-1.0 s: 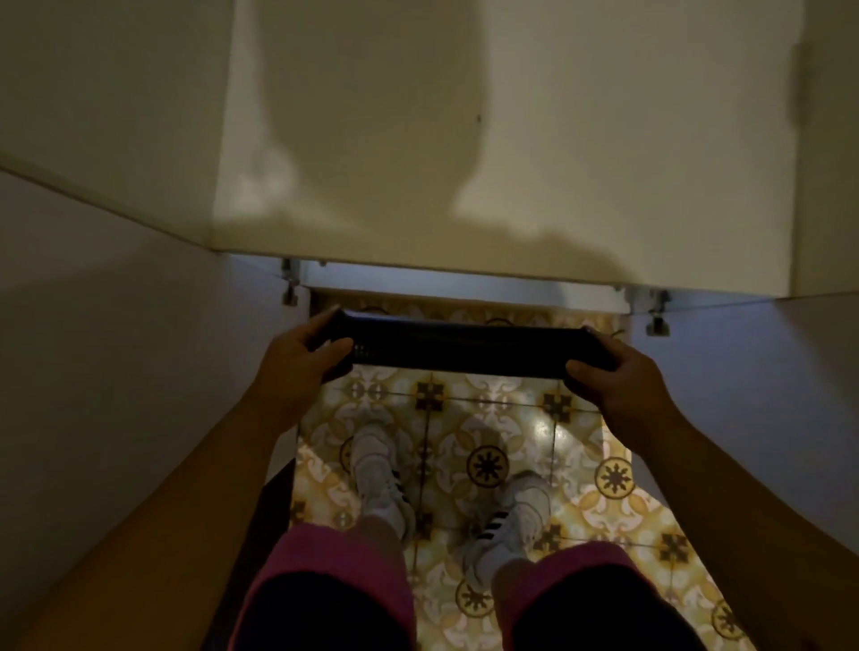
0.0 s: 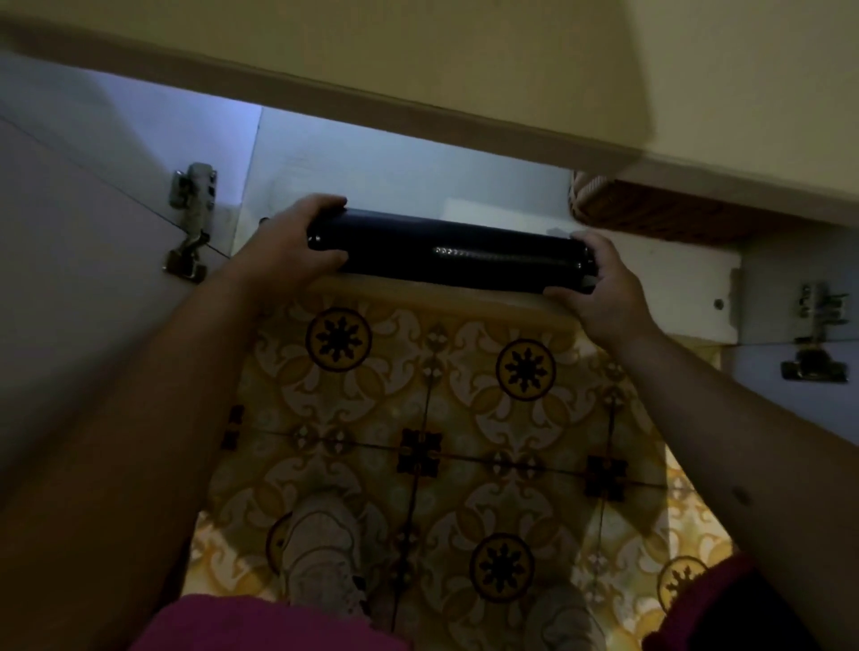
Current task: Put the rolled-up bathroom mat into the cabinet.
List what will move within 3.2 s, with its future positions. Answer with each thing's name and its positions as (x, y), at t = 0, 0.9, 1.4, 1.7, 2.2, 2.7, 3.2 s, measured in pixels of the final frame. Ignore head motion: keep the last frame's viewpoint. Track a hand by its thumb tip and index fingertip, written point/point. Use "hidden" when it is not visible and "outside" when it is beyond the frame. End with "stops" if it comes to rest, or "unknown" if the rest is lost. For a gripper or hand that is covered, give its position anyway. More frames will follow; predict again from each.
dark rolled-up bathroom mat: (452, 254) (444, 231) (381, 179) (362, 164) (306, 132) (282, 124) (298, 131)
left hand: (344, 253)/(343, 192) (357, 273)/(330, 219) (350, 268)/(311, 234) (347, 261)/(303, 229) (317, 230)/(267, 195) (304, 220)/(250, 182) (313, 219)/(261, 182)
right hand: (545, 288)/(566, 235) (451, 262)/(497, 238) (354, 201)/(416, 161) (324, 213)/(376, 180) (295, 183)/(333, 144) (279, 175)/(313, 135) (300, 196)/(327, 145)

